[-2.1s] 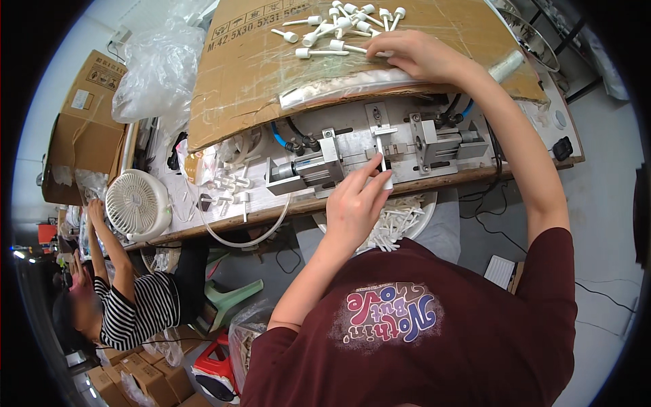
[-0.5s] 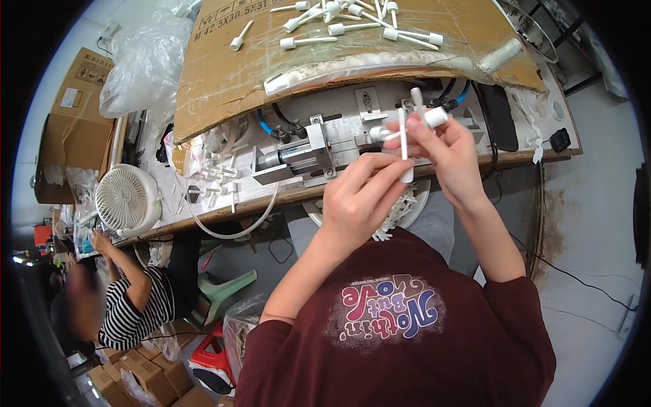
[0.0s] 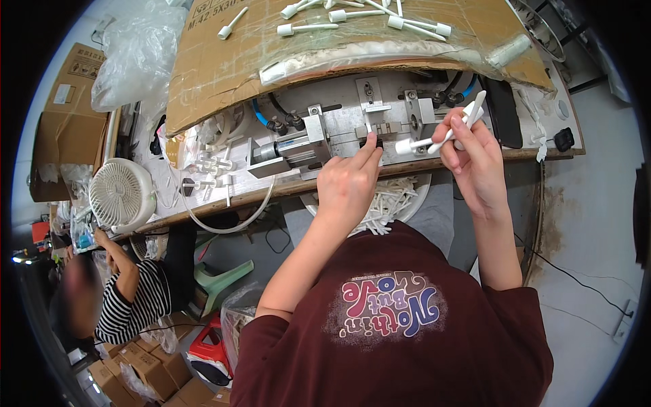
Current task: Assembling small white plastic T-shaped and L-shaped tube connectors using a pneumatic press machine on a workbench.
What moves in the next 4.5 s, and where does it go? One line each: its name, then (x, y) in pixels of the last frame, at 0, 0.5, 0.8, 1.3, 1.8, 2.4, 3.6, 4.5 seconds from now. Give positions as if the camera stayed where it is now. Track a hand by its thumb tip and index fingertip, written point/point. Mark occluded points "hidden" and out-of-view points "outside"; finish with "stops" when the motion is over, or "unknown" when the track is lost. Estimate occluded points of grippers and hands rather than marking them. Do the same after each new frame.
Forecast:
bunch of white plastic stems with caps: (455, 130) (439, 122) (449, 148) (414, 161) (447, 154) (413, 147) (369, 132) hidden
white plastic stem with cap: (417, 144) (394, 175) (370, 140) (370, 138) hidden hidden hidden hidden
white plastic stem with cap: (412, 27) (412, 27) (412, 27) (412, 27) (412, 27) (412, 27) (406, 33) (370, 132)
white plastic stem with cap: (431, 26) (431, 26) (431, 26) (431, 26) (431, 26) (431, 26) (413, 27) (425, 137)
left hand: (376, 169)/(378, 152) (392, 204)/(393, 177) (378, 172)/(378, 156) (400, 185)/(390, 162) (378, 173)/(376, 157) (400, 185)/(398, 159) (378, 168)/(378, 149) (375, 169)/(376, 151)
right hand: (458, 117)/(445, 118) (439, 122)/(426, 123) (435, 140)/(428, 122) (419, 171)/(411, 146) (432, 155)/(430, 169) (412, 146)/(397, 150) (424, 29)/(419, 21) (418, 132)/(419, 133)

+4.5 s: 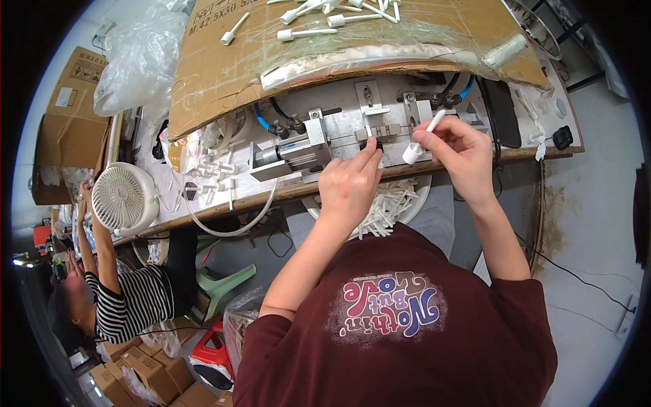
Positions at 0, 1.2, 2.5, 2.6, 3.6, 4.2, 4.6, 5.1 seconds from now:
white plastic stem with cap: (423, 138) (371, 136) hidden hidden hidden hidden hidden hidden
bunch of white plastic stems with caps: hidden (336, 11) (437, 132) (437, 132) (440, 128) (449, 134) (448, 138) (415, 164)
left hand: (375, 172)/(376, 154) (376, 171)/(377, 155) (377, 171)/(377, 155) (377, 171)/(376, 155) (372, 172)/(374, 161) (380, 177)/(381, 158) (379, 172)/(375, 156) (406, 190)/(395, 162)
right hand: (416, 134)/(417, 135) (349, 19)/(326, 3) (435, 124)/(431, 119) (436, 123)/(431, 119) (434, 132)/(433, 126) (440, 140)/(440, 131) (439, 143)/(438, 136) (417, 172)/(414, 154)

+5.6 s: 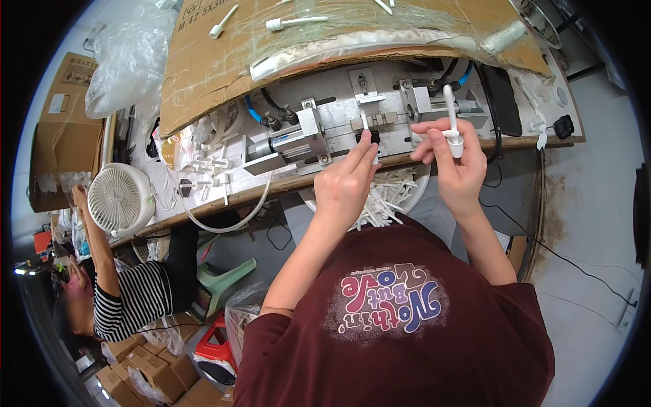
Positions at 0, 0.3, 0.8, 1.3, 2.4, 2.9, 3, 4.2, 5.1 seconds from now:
bunch of white plastic stems with caps: (452, 127) (448, 126) (441, 110) (439, 116) (367, 123) hidden hidden hidden hidden
white plastic stem with cap: (292, 22) (292, 22) (292, 22) (292, 22) (305, 40) (373, 146) (366, 142) hidden hidden
bunch of white plastic stems with caps: hidden hidden hidden hidden outside outside outside (406, 139) (417, 130)
left hand: (373, 166)/(374, 149) (373, 161)/(372, 144) (381, 174)/(377, 154) (373, 160)/(372, 144) (318, 56)/(304, 43) (369, 169)/(369, 151) (372, 173)/(370, 156) (384, 183)/(383, 152) (403, 193)/(399, 154)
right hand: (435, 131)/(428, 128) (444, 121)/(434, 125) (438, 112)/(428, 127) (444, 127)/(437, 117) (380, 161)/(377, 154) outside outside (416, 142)/(404, 121) (417, 146)/(411, 132)

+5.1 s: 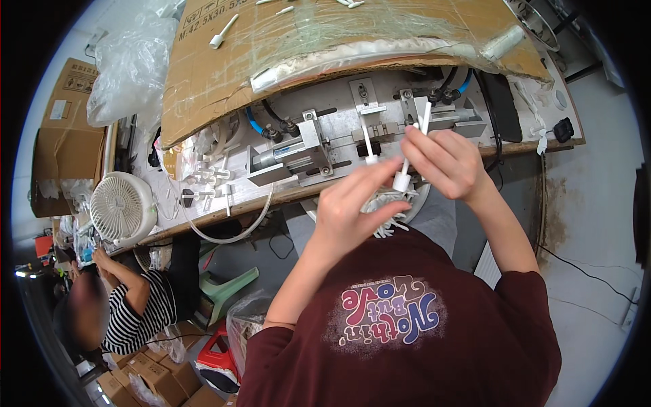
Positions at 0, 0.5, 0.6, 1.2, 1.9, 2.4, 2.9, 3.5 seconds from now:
bunch of white plastic stems with caps: (417, 142) (427, 152) (431, 151) (409, 169) (367, 135) (367, 146) hidden hidden
white plastic stem with cap: hidden hidden hidden (356, 159) (326, 180) (342, 186) (354, 198) (377, 192)
small white applicator tip: hidden hidden hidden hidden (354, 3) (354, 3) (366, 5) (390, 153)
left hand: (404, 204)/(399, 165) (374, 172)/(375, 156) (373, 172)/(374, 155) (368, 180)/(356, 161) (342, 191)/(334, 147) (352, 215)/(340, 186) (362, 226)/(351, 200) (375, 223)/(375, 197)
right hand: (418, 157)/(411, 143) (420, 157)/(421, 144) (423, 160)/(424, 151) (402, 177)/(398, 156) (383, 176)/(375, 159) (367, 78)/(369, 63) (365, 6)/(363, 2) (393, 128)/(383, 140)

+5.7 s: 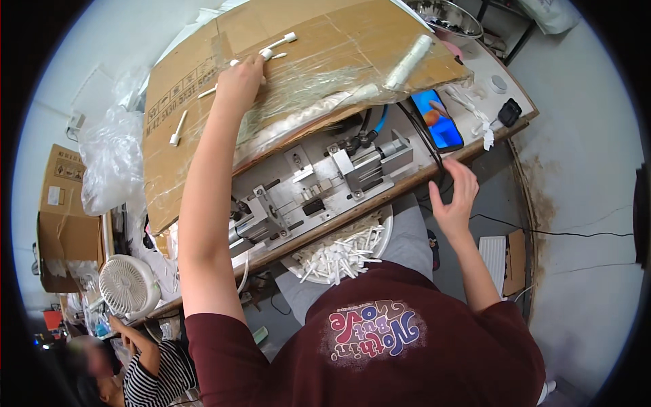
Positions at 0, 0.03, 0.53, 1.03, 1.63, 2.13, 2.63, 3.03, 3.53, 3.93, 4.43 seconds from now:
bunch of white plastic stems with caps: (254, 59) (254, 59) (268, 69) (258, 82) (258, 226) (256, 239) (269, 231) (265, 235) (263, 240) (283, 238) (280, 221)
white plastic stem with cap: hidden hidden hidden hidden (339, 217) (307, 194) (302, 209) hidden hidden hidden hidden
white plastic stem with cap: hidden hidden hidden hidden hidden (281, 262) (300, 261) (314, 214) (306, 192) hidden hidden
left hand: (254, 77)/(259, 64) (253, 76)/(259, 63) (261, 78)/(256, 70) (268, 85)/(264, 91) (272, 210)/(281, 218) (253, 216)/(267, 225) (272, 216)/(281, 220) (263, 223)/(283, 226) (261, 229)/(277, 221) (292, 230)/(301, 215) (296, 245)/(278, 212)
right hand: (435, 184)/(447, 162) (434, 189)/(444, 168) (404, 213)/(407, 193) (385, 212)/(389, 188) (356, 240)/(349, 219) (325, 224)/(319, 214) (312, 273)/(299, 253) (332, 235)/(324, 222) (327, 225)/(319, 214) (329, 241)/(322, 229) (330, 222)/(329, 217)

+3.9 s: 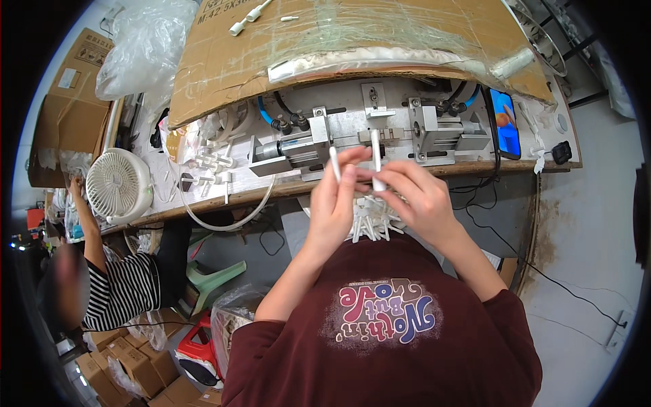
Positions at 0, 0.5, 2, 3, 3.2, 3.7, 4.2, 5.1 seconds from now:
bunch of white plastic stems with caps: (337, 171) (345, 150) (413, 108) hidden hidden hidden hidden hidden
white plastic stem with cap: (240, 25) (240, 25) hidden (398, 110) (384, 116) (351, 142) (366, 154) (373, 156)
white plastic stem with cap: (258, 9) (258, 9) (259, 7) (386, 138) (382, 148) (372, 133) hidden hidden
left hand: (349, 166)/(362, 153) (351, 184)/(340, 140) (275, 25)/(265, 13) (373, 136)/(376, 117) (372, 150)/(371, 132) (361, 178)/(353, 149) (366, 181)/(369, 164) (371, 177)/(373, 161)
right hand: (381, 193)/(382, 177) (384, 173)/(386, 168) (411, 137)/(415, 115) (375, 174)/(385, 146) (381, 185)/(387, 159) (385, 171)/(383, 166) (427, 168)/(431, 151) (535, 144)/(545, 146)

